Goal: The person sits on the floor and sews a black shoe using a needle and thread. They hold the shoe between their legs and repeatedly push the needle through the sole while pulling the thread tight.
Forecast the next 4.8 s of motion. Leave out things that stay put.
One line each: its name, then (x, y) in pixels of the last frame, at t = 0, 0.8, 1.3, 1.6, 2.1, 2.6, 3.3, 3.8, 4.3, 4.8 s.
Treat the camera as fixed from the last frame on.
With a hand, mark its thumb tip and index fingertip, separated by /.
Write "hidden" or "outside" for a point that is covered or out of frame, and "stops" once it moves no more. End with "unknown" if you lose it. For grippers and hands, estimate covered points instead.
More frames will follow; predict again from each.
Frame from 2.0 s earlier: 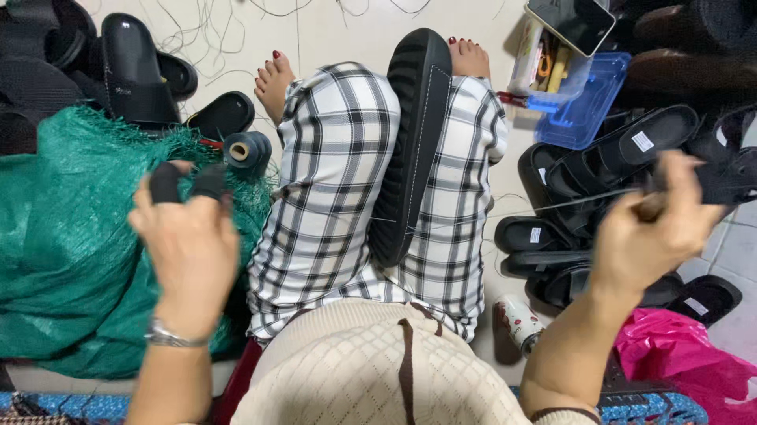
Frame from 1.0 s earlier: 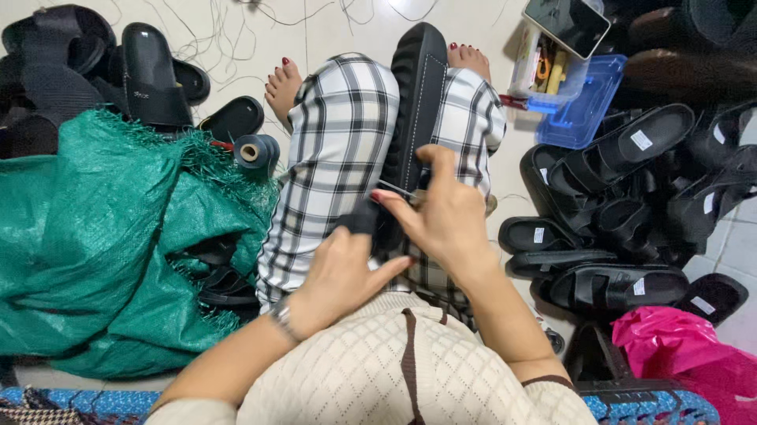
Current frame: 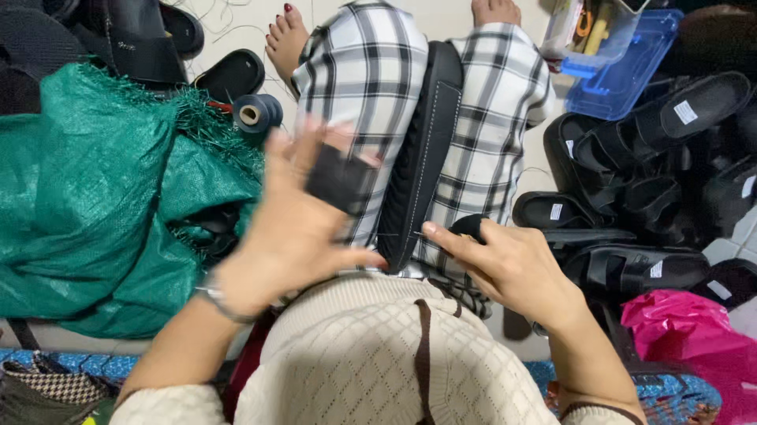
wooden-handled sewing awl: (455, 244) (454, 237) (462, 247) (468, 253) (477, 265) (447, 260) (506, 240) (489, 235) (474, 232) (457, 232)
sewing thread strand: (388, 235) (395, 229) (400, 226) (401, 231) (401, 230) (416, 242) (426, 240) (417, 230) (395, 231) (395, 231)
left hand: (376, 257)/(318, 135) (412, 267)/(411, 172) (379, 283)/(385, 267) (403, 259)/(393, 236) (412, 277)/(389, 198) (378, 245)/(373, 235) (391, 264)/(386, 260) (249, 186)/(230, 187) (403, 270)/(419, 163) (412, 268)/(418, 162)
right hand: (457, 256)/(433, 227) (457, 268)/(426, 227) (441, 254)/(447, 245) (437, 246)/(436, 243) (444, 262)/(440, 254) (474, 241)/(463, 236) (472, 252)/(470, 263) (538, 208)/(532, 175) (478, 248)/(434, 220) (453, 251)/(425, 217)

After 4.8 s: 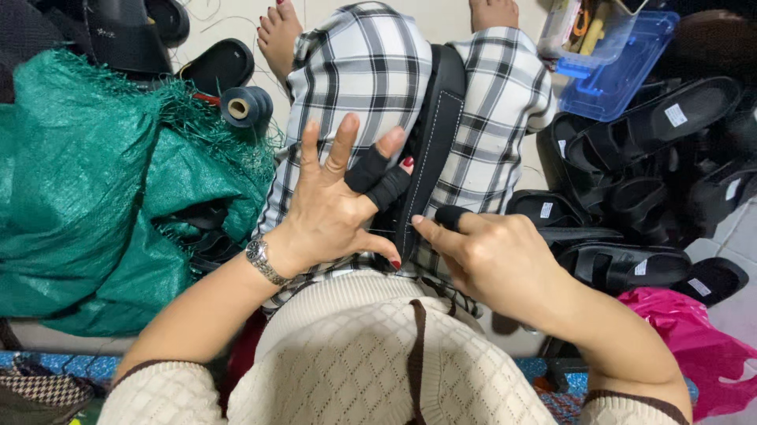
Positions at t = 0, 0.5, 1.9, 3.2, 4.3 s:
wooden-handled sewing awl: (451, 234) (434, 234) hidden (496, 267) (470, 228)
sewing thread strand: (384, 231) (400, 228) (386, 228) (423, 234) (394, 229)
left hand: (406, 271)/(413, 164) (388, 248)/(388, 227) (360, 225)/(347, 202) (389, 298)/(392, 283) (395, 267)/(411, 159)
right hand: (447, 254)/(420, 219) (446, 241)/(440, 230) (472, 234)/(468, 232) (443, 273)/(438, 278) (467, 244)/(430, 217)

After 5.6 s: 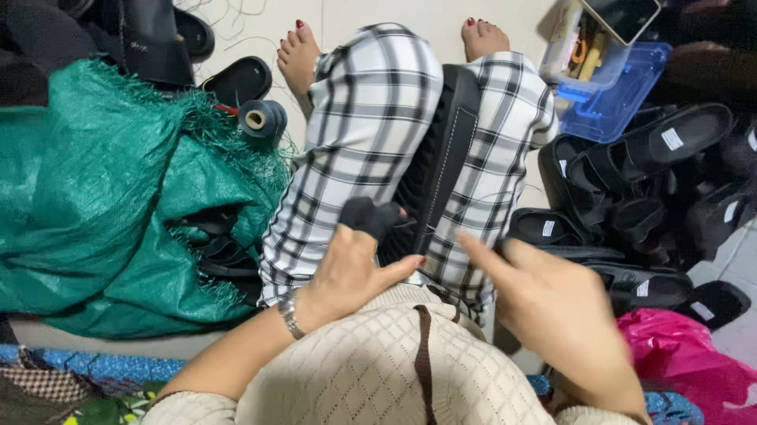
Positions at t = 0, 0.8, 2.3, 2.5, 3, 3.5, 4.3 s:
wooden-handled sewing awl: hidden (466, 287) (508, 230) (501, 231) (484, 234) hidden hidden
sewing thread strand: (405, 223) (429, 242) (445, 238) (413, 232) (405, 230) (408, 228) (412, 224)
left hand: (414, 267)/(389, 225) (414, 272)/(413, 208) (367, 283)/(329, 301) (252, 178)/(226, 204) (405, 272)/(428, 165) (419, 267)/(430, 165) (419, 273)/(399, 241)
right hand: (489, 277)/(459, 241) (475, 288)/(473, 281) (479, 207)/(480, 208) (538, 225)/(530, 190) (481, 246)/(447, 221) (467, 255)/(436, 221) (461, 248)/(446, 232)

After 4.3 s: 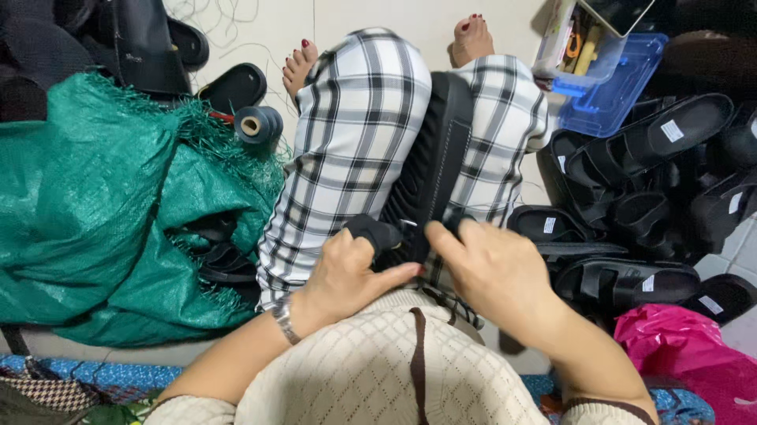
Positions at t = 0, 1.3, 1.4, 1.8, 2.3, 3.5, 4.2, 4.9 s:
wooden-handled sewing awl: hidden hidden (479, 257) (505, 228) hidden hidden (505, 256) (653, 221)
sewing thread strand: (406, 223) (399, 216) (430, 233) (562, 216) (394, 225) (408, 207) (404, 212) (399, 204)
left hand: (414, 272)/(393, 240) (314, 216)/(291, 190) (389, 263)/(358, 262) (409, 259)/(365, 259) (260, 175)/(229, 124) (386, 271)/(397, 260) (382, 252)/(344, 182) (263, 178)/(213, 167)
right hand: (454, 246)/(438, 230) (559, 230)/(550, 196) (454, 246)/(452, 220) (465, 220)/(464, 225) (480, 244)/(456, 214) (456, 237)/(449, 221) (461, 261)/(469, 223) (618, 178)/(601, 181)

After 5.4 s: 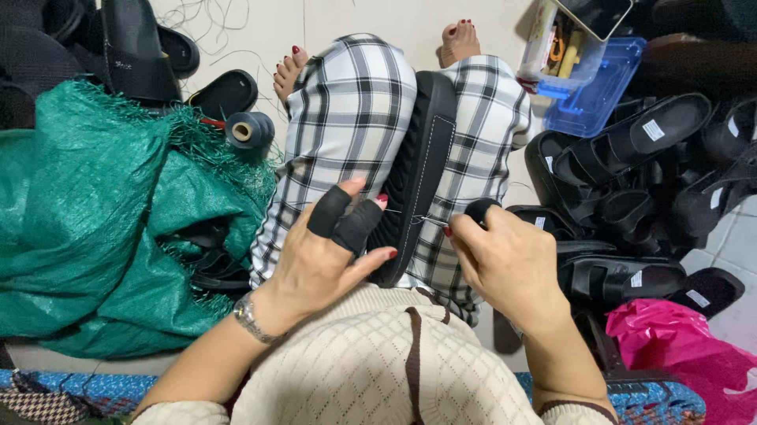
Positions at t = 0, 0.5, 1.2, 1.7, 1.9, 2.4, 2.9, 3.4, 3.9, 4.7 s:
wooden-handled sewing awl: (447, 224) (477, 243) (437, 253) (591, 233) (655, 225) (498, 225) (449, 206) (559, 218) (457, 236) hidden
sewing thread strand: (400, 214) (432, 226) (389, 211) (390, 212) (572, 197) (419, 219) (412, 217) (399, 236) (384, 233) (384, 224)
left hand: (395, 251)/(377, 202) (418, 259)/(396, 195) (379, 237)/(367, 189) (326, 212)/(313, 193) (208, 179)/(180, 134) (396, 237)/(381, 227) (399, 286)/(359, 272) (240, 295)/(220, 288) (185, 198)/(103, 220) (394, 257)/(367, 200)
right hand: (450, 230)/(463, 230) (449, 249)/(453, 254) (455, 237)/(434, 213) (493, 209)/(486, 204) (660, 209)/(677, 167) (472, 215)/(461, 229) (418, 181)/(418, 191) (521, 217)/(518, 195) (456, 250)/(426, 222) (431, 238)/(424, 219)

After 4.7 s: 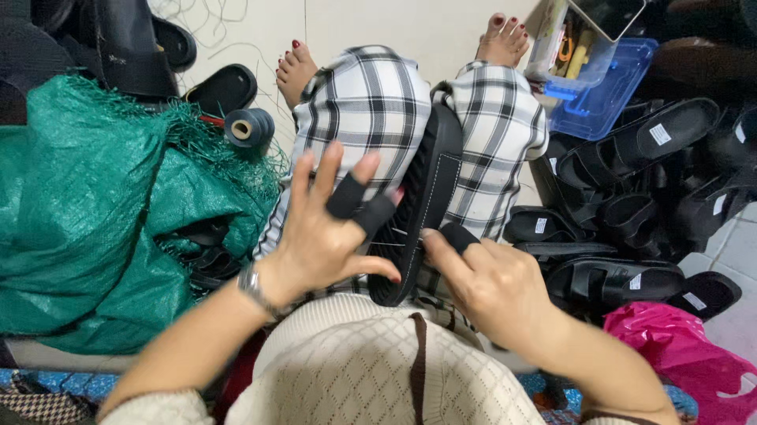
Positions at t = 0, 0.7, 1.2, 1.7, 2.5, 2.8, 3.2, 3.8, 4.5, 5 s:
wooden-handled sewing awl: hidden hidden (501, 288) (504, 272) (508, 249) (566, 233) (478, 249) hidden hidden (505, 277)
sewing thread strand: (393, 241) (406, 238) (424, 253) (409, 238) (440, 246) (398, 247) (396, 244) (396, 244) (412, 233) (428, 241)
left hand: (403, 275)/(375, 217) (408, 287)/(375, 263) (419, 296)/(397, 227) (301, 235)/(307, 207) (400, 286)/(361, 285) (289, 237)/(259, 258) (401, 288)/(421, 175) (414, 291)/(424, 176) (408, 281)/(391, 250) (427, 292)/(387, 262)
right hand: (440, 255)/(433, 236) (469, 282)/(441, 253) (468, 298)/(462, 295) (621, 236)/(636, 243) (468, 229)/(467, 238) (527, 223)/(539, 192) (478, 263)/(446, 235) (454, 256)/(429, 234) (476, 281)/(459, 249) (455, 291)/(463, 280)

